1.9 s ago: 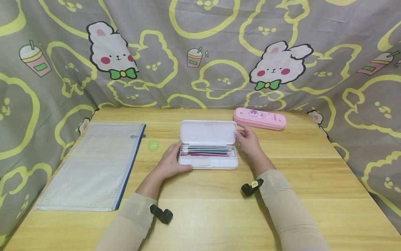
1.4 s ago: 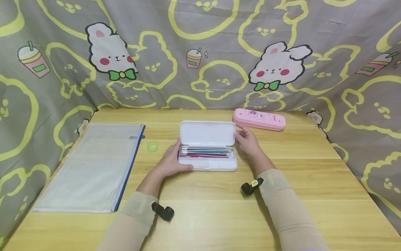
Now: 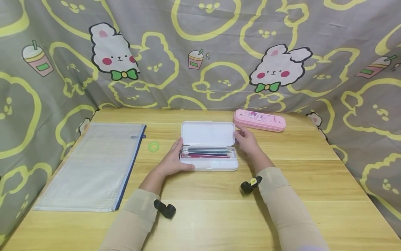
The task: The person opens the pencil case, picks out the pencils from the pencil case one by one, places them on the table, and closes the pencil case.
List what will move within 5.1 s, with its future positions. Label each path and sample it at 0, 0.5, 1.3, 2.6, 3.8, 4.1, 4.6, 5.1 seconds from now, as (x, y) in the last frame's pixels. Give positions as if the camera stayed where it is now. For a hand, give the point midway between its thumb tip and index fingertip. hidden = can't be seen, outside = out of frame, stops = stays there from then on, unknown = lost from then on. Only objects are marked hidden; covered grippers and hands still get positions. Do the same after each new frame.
black pencil: hidden (207, 150) (207, 151) (276, 147) (279, 147) stops
right hand: (236, 128) (223, 148) (220, 155) (289, 150) (258, 146) (236, 151) (224, 157) (224, 158)

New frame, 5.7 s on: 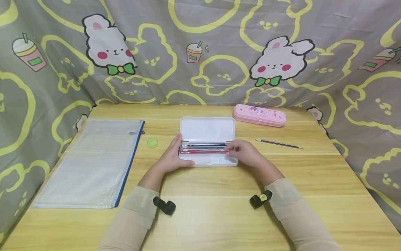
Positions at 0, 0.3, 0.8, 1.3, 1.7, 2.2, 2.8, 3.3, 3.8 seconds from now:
red pencil: (206, 151) (218, 147) (262, 145) (280, 149) stops
right hand: (226, 152) (238, 149) (279, 150) (295, 152) (295, 152) (295, 150) (248, 148) (228, 153) (226, 154)

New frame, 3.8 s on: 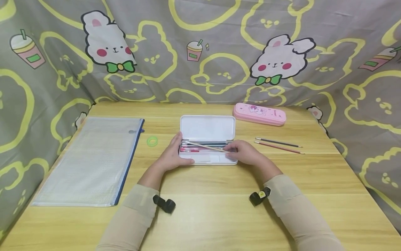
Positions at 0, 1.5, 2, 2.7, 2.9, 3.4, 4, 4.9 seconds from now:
yellow pencil: (209, 147) (241, 147) (272, 149) (279, 154) stops
right hand: (226, 153) (257, 150) (292, 155) (296, 157) (296, 157) (295, 156) (263, 147) (224, 147)

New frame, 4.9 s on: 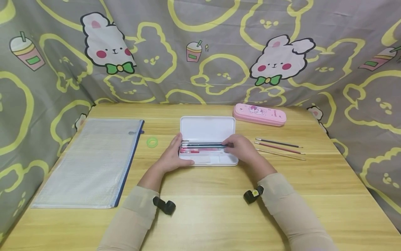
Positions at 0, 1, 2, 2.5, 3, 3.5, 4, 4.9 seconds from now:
teal pencil: (206, 144) (208, 145) (263, 147) (281, 158) (281, 159) (284, 162) stops
right hand: (224, 147) (224, 147) (280, 152) (298, 162) (295, 163) (284, 153) (243, 147) (224, 149)

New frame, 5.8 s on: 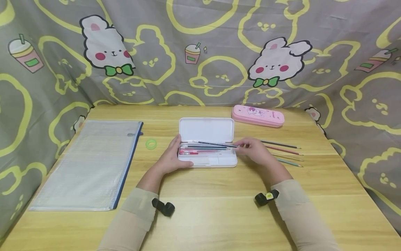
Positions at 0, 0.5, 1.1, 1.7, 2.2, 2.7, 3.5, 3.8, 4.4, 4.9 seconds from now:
dark patterned pencil: (221, 144) (256, 153) (277, 163) (279, 165) stops
dark blue pencil: (206, 147) (206, 147) (206, 147) (206, 147) (206, 147) (206, 147) (205, 147) (206, 148) (206, 147) (213, 142)
right hand: (236, 148) (271, 155) (295, 167) (296, 170) (285, 162) (246, 150) (224, 149) (223, 150) (223, 149) (229, 148)

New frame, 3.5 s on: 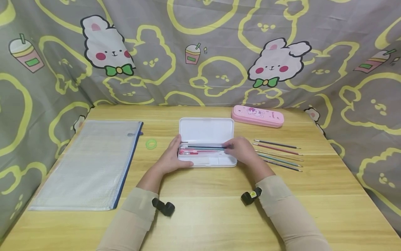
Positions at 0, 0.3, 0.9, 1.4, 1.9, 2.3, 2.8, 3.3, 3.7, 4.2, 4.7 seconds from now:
dark blue pencil: (206, 147) (206, 148) (206, 147) (213, 142) (241, 147) (268, 157) (277, 165) (277, 167) (285, 170) stops
right hand: (224, 149) (223, 150) (223, 149) (229, 148) (258, 154) (285, 164) (293, 172) (292, 173) (280, 162) (240, 148) (222, 150)

